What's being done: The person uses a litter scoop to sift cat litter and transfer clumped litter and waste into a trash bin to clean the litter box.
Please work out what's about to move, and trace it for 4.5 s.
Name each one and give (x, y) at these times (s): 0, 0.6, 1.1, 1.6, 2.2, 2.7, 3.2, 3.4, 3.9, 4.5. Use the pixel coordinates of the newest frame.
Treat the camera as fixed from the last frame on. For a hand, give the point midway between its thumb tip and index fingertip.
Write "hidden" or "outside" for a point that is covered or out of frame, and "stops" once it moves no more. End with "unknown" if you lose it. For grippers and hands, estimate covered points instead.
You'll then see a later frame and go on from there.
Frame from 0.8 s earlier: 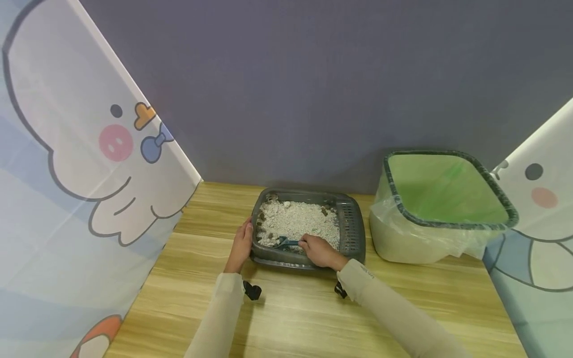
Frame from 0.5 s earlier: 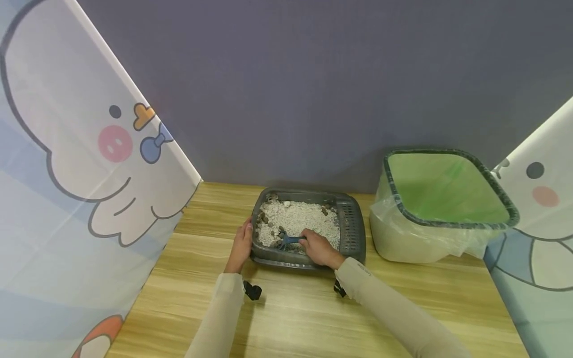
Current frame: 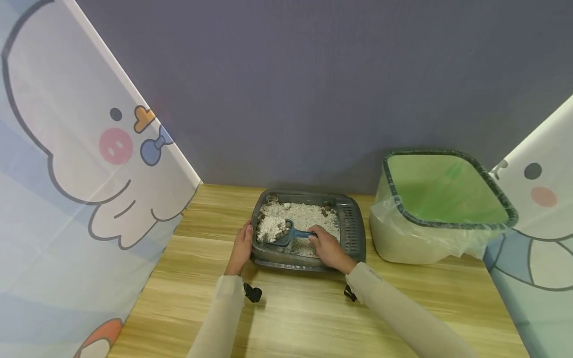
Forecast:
blue slotted litter scoop: (285, 234) (307, 210) (308, 209) (307, 213) (306, 221) (320, 213) (314, 221) stops
right hand: (307, 239) (330, 230) (334, 228) (333, 231) (333, 235) (345, 235) (339, 237) stops

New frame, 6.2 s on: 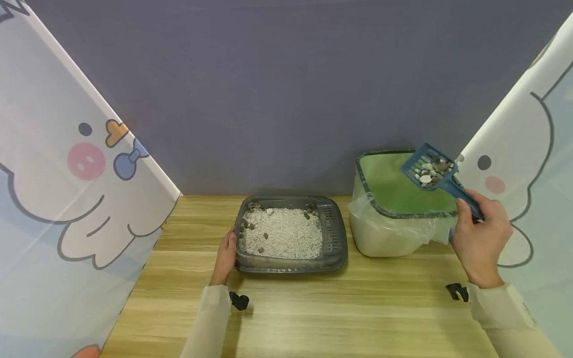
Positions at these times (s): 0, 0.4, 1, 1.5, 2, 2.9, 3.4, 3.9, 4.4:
blue slotted litter scoop: (437, 174) (453, 175) (449, 174) (324, 214) (296, 231) (284, 215) (283, 214) (278, 214) (270, 216)
right hand: (472, 194) (491, 201) (485, 204) (362, 232) (315, 231) (300, 214) (295, 210) (291, 212) (281, 216)

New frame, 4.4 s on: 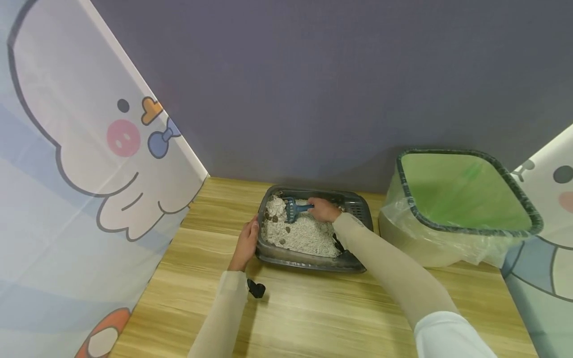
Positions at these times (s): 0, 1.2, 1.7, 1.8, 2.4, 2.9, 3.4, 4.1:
blue slotted litter scoop: (295, 209) (296, 221) (312, 212) (313, 212) (311, 215) (315, 213) (320, 213) (326, 222)
right hand: (306, 210) (319, 237) (333, 235) (333, 235) (333, 235) (337, 231) (340, 227) (346, 230)

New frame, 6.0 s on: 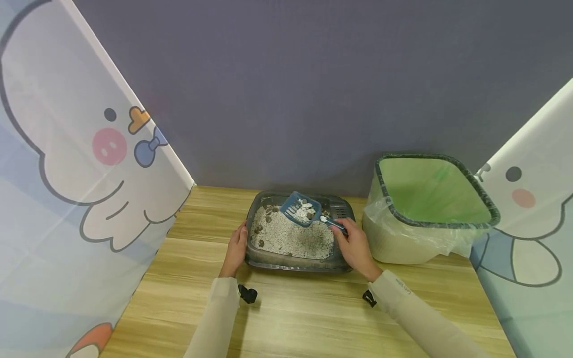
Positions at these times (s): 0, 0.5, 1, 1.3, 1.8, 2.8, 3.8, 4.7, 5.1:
blue slotted litter scoop: (308, 213) (313, 213) (308, 213) (309, 212) (316, 193) (437, 181) (344, 201) (300, 246) (298, 245)
right hand: (333, 228) (335, 227) (333, 225) (333, 224) (351, 208) (480, 193) (380, 218) (315, 249) (313, 245)

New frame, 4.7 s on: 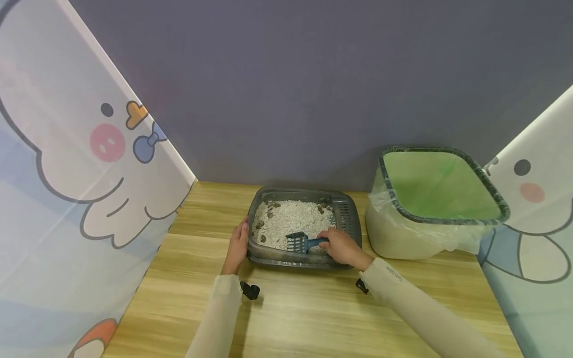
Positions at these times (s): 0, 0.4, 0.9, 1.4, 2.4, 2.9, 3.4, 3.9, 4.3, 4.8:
blue slotted litter scoop: (303, 243) (300, 241) (289, 237) (287, 233) (283, 213) (277, 215) (284, 210) (302, 203) (303, 206) (302, 209)
right hand: (318, 245) (315, 242) (303, 240) (303, 234) (297, 214) (294, 220) (307, 220) (327, 218) stops

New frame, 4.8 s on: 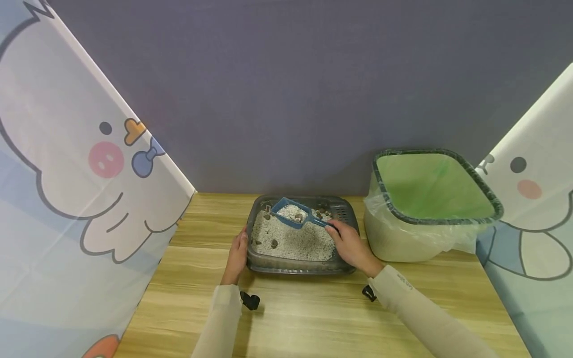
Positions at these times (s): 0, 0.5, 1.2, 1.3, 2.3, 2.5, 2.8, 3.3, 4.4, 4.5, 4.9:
blue slotted litter scoop: (299, 215) (297, 222) (304, 232) (305, 225) (302, 220) (305, 219) (303, 214) (328, 189) (453, 170) (456, 162) (365, 186)
right hand: (325, 227) (323, 228) (331, 239) (330, 235) (331, 231) (330, 230) (331, 227) (365, 207) (500, 192) (497, 190) (409, 207)

